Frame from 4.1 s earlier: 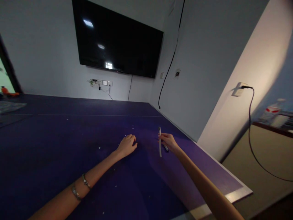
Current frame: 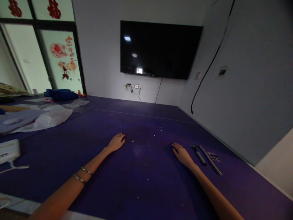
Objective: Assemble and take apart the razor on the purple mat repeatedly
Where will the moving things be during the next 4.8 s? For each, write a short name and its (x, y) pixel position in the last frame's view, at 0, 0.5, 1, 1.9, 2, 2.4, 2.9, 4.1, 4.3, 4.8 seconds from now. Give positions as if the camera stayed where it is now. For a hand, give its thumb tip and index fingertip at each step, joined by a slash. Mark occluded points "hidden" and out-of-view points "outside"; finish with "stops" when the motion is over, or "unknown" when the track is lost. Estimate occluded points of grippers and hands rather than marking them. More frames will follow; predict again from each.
beige toothbrush: (210, 159) (210, 159) (210, 159) (210, 159) (210, 159) (210, 159) (210, 159) (207, 159) (186, 152) (153, 144)
silver and black razor handle: (200, 156) (200, 156) (200, 155) (181, 145) (176, 144) (169, 145) (148, 141) (145, 141) stops
small dark razor head: (194, 147) (194, 147) (194, 147) (176, 136) (171, 135) (165, 137) hidden (145, 135) stops
left hand: (125, 139)/(125, 136) (125, 139)/(125, 136) (124, 139)/(125, 135) (169, 141)/(166, 145) (173, 141)/(170, 147) (171, 142)/(168, 147) (149, 138)/(148, 141) (146, 142)/(143, 145) stops
right hand: (174, 149)/(171, 145) (173, 149)/(171, 144) (201, 155)/(199, 154) (182, 147)/(181, 150) (178, 147)/(176, 149) (172, 150)/(170, 149) (193, 152)/(191, 156) (206, 159)/(209, 165) (185, 151)/(187, 157) (152, 144)/(154, 146)

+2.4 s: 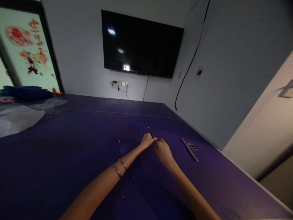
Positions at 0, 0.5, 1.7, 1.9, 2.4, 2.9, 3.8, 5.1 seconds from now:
beige toothbrush: (190, 150) (190, 150) (188, 150) (170, 146) (140, 142) stops
silver and black razor handle: (155, 141) (135, 140) (132, 140) stops
dark pack of razor cartridges: (193, 147) (193, 147) (193, 147) (193, 147) (193, 147) (193, 147) (194, 147) (158, 140)
small dark razor head: (151, 134) hidden (131, 134) stops
left hand: (157, 139)/(154, 144) (136, 136)/(135, 139) (133, 141)/(130, 144) (134, 141)/(130, 145) (133, 140)/(130, 144) (132, 138)/(130, 143) (131, 138)/(129, 143) (130, 140)/(129, 144)
right hand: (158, 145)/(155, 145) (175, 146)/(174, 149) (186, 150)/(189, 155) (169, 146)/(171, 151) (139, 142)/(141, 144) (140, 140)/(143, 143) (194, 149)/(195, 143) (156, 142)/(158, 134)

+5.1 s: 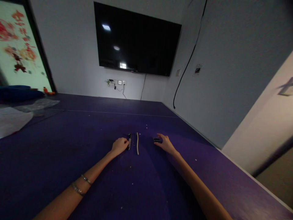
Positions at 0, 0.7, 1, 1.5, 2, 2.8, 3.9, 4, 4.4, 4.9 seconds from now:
dark pack of razor cartridges: (157, 141) (145, 140) stops
left hand: (128, 141)/(127, 146) (128, 142)/(127, 146) (128, 142)/(127, 146) (128, 142)/(127, 146) (127, 140)/(126, 144) (117, 138)/(116, 135) (115, 137)/(116, 136) (117, 137)/(118, 136) (133, 138)/(129, 139) (131, 138)/(130, 139)
right hand: (155, 143)/(157, 135) (143, 143)/(145, 135) (144, 143)/(145, 134) (144, 142)/(145, 135) (146, 140)/(146, 133) (155, 140)/(155, 136) stops

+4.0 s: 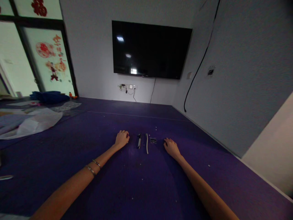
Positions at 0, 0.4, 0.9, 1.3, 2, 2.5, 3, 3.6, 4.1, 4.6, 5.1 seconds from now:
silver and black razor handle: (139, 142) (139, 143) (139, 142) (137, 137) (131, 136) (131, 137) (131, 138) (133, 136) (138, 139) stops
small dark razor head: (139, 135) (139, 133) (138, 131) (137, 129) (134, 132) (135, 133) (135, 134) (136, 128) (141, 131) stops
left hand: (128, 136)/(129, 135) (142, 138)/(139, 139) (141, 138)/(139, 139) (138, 131)/(138, 135) (133, 130)/(134, 136) unknown
right hand: (165, 143)/(164, 140) (165, 143)/(164, 140) (165, 143)/(164, 140) (165, 143)/(164, 140) (165, 143)/(164, 140) (165, 143)/(164, 140) (165, 143)/(164, 140) (165, 143)/(164, 140) (153, 132)/(150, 131) (145, 132)/(144, 132) (145, 132)/(144, 132)

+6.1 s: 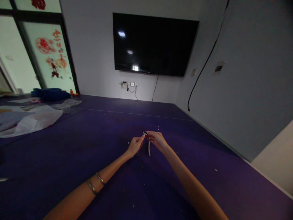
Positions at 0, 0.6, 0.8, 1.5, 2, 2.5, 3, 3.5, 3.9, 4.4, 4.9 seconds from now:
beige toothbrush: (149, 145) (149, 145) (149, 145) (149, 145) (149, 145) (149, 145) (154, 137) (167, 122) (168, 123) (164, 126) (163, 127)
silver and black razor handle: (141, 141) (142, 140) (142, 140) (134, 132) (134, 131) (135, 133) (136, 131) (146, 127) (147, 132) (147, 134) (148, 135)
small dark razor head: (145, 133) (145, 133) (145, 133) hidden hidden (140, 138) (140, 138) hidden hidden hidden hidden
left hand: (144, 135)/(141, 146) (144, 135)/(141, 145) (144, 136)/(141, 146) (135, 124)/(136, 134) (135, 123)/(135, 134) (135, 125)/(136, 135) (137, 127)/(140, 133) (151, 129)/(150, 128) (152, 134)/(151, 132) (152, 136)/(151, 135) (153, 137)/(151, 137)
right hand: (147, 133)/(146, 132) (147, 132)/(146, 132) (148, 132)/(146, 132) (141, 137)/(140, 139) (141, 137)/(140, 137) (147, 143)/(150, 144) (154, 137)/(155, 142) (171, 127)/(166, 125) (173, 128)/(168, 127) (168, 131)/(165, 129) (168, 131)/(164, 131)

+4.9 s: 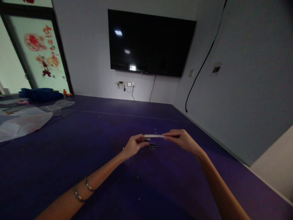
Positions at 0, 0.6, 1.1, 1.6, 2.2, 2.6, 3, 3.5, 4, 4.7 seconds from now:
beige toothbrush: (161, 136) (161, 138) (163, 136) (162, 138) (163, 138) (163, 139) (166, 137) (167, 139) (170, 141) (166, 138)
left hand: (149, 143)/(148, 143) (150, 145)/(149, 143) (150, 144)/(149, 143) (151, 145)/(149, 144) (151, 145)/(149, 143) (151, 145)/(149, 144) (151, 145)/(149, 144) (152, 146)/(150, 144) (153, 148)/(151, 146) (153, 149)/(151, 146)
right hand: (166, 138)/(162, 136) (166, 139)/(162, 138) (168, 139)/(164, 137) (168, 140)/(164, 137) (168, 140)/(164, 138) (168, 141)/(165, 139) stops

